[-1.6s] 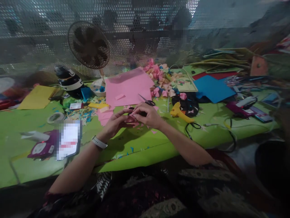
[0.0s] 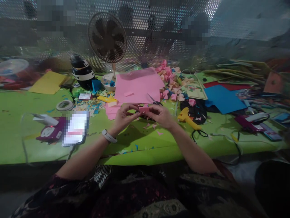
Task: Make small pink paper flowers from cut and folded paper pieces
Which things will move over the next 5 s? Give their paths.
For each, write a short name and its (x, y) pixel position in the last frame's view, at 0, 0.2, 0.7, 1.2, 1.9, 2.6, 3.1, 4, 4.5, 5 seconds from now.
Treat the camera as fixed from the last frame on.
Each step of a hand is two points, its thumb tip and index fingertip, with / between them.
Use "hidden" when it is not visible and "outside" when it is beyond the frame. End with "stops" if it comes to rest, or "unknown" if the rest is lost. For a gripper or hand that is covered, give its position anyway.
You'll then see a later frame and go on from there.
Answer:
black-handled scissors: (155, 101) (155, 101) (155, 101) (154, 102) (154, 101) (154, 97) (139, 109) stops
small folded pink paper piece: (143, 110) (143, 110) (140, 109) (135, 108) (135, 107) (134, 106) (133, 104) stops
left hand: (142, 114)/(138, 110) (142, 113)/(141, 109) (141, 111)/(139, 112) (138, 109)/(133, 110) (138, 109)/(134, 110) (136, 105)/(131, 108) (136, 106)/(133, 108) (134, 102)/(131, 107) (132, 100)/(131, 106) (132, 101)/(130, 107)
right hand: (143, 113)/(142, 113) (143, 112)/(142, 112) (143, 112)/(143, 106) (157, 104)/(159, 104) (157, 106)/(159, 105) (151, 102)/(154, 102) (143, 117)/(144, 113) (138, 118)/(143, 116) (138, 117)/(145, 117) (140, 116)/(146, 117)

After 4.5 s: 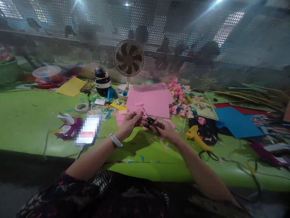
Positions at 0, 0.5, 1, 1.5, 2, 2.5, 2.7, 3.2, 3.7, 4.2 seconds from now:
black-handled scissors: (150, 120) (151, 120) (152, 120) (152, 120) (152, 120) (153, 120) (165, 115) (176, 111) (176, 115) (176, 115)
left hand: (145, 112)/(141, 116) (144, 112)/(141, 117) (144, 112)/(141, 116) (144, 113)/(141, 115) (145, 113)/(142, 116) (144, 113)/(141, 116) (141, 109)/(138, 115) (139, 115)/(141, 112) (144, 114)/(141, 115) (142, 113)/(139, 114)
right hand: (149, 128)/(154, 129) (150, 127)/(155, 129) (149, 127)/(156, 129) (150, 128)/(155, 129) (150, 127)/(155, 129) (151, 127)/(156, 128) (160, 117)/(163, 120) (172, 115)/(174, 117) (175, 117)/(177, 118) (170, 125)/(175, 126)

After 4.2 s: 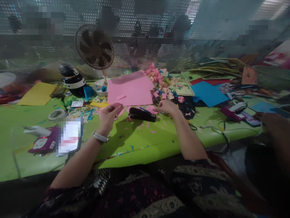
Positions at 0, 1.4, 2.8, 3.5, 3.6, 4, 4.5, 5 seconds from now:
small folded pink paper piece: (118, 107) (131, 112) (133, 114) (133, 114) (132, 114) (132, 116) (132, 115) (117, 111)
thin pink paper strip: (157, 110) (136, 110) (136, 113) (136, 113) (136, 113) (136, 114) (136, 114) (133, 106)
left hand: (123, 105)/(121, 107) (133, 115)/(134, 111) (132, 114)/(131, 116) (132, 114)/(130, 115) (131, 114)/(130, 116) (131, 116)/(129, 118) (131, 116)/(129, 117) (119, 110)/(117, 110)
right hand: (154, 110)/(159, 110) (134, 113)/(136, 112) (134, 114)/(136, 113) (134, 115)/(135, 110) (134, 115)/(135, 110) (134, 116)/(135, 112) (134, 116)/(134, 112) (137, 111)/(137, 107)

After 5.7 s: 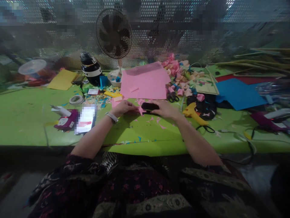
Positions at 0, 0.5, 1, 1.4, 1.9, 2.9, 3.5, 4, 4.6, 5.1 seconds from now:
small folded pink paper piece: (140, 110) (143, 113) (141, 112) (140, 104) (140, 101) (141, 110) (142, 112) (141, 112) (141, 101) (141, 102)
thin pink paper strip: hidden hidden (153, 104) (149, 100) (145, 98) (146, 98) (143, 98) (148, 98) (144, 98) (145, 99)
left hand: (139, 109)/(138, 109) (142, 111)/(142, 112) (143, 111)/(142, 112) (140, 104)/(137, 105) (140, 103)/(139, 103) (142, 110)/(140, 111) (142, 112)/(140, 112) (141, 112)/(138, 111) (139, 103)/(138, 103) (139, 104)/(139, 103)
right hand: (151, 111)/(147, 105) (152, 113)/(148, 108) (148, 105)/(147, 103) (149, 99)/(149, 100) (140, 102)/(146, 102) (147, 99)/(147, 99) (142, 99)/(143, 100) (145, 98)/(145, 99) (142, 98)/(145, 101) (141, 99)/(144, 102)

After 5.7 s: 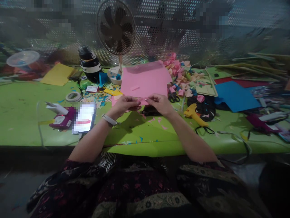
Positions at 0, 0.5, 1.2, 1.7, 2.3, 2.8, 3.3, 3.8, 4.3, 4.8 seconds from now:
small folded pink paper piece: (143, 102) (140, 105) (144, 112) stops
thin pink paper strip: (147, 99) (148, 97) (144, 98) (140, 99) stops
left hand: (141, 103)/(139, 103) (139, 106)/(137, 106) (144, 112)/(143, 112) (143, 113)/(141, 111) stops
right hand: (144, 100)/(146, 101) (148, 99)/(148, 98) (146, 100)/(145, 100) (138, 99)/(139, 99) (139, 100)/(138, 100) (138, 100)/(138, 101) (138, 101)/(138, 101) (139, 101)/(138, 102) stops

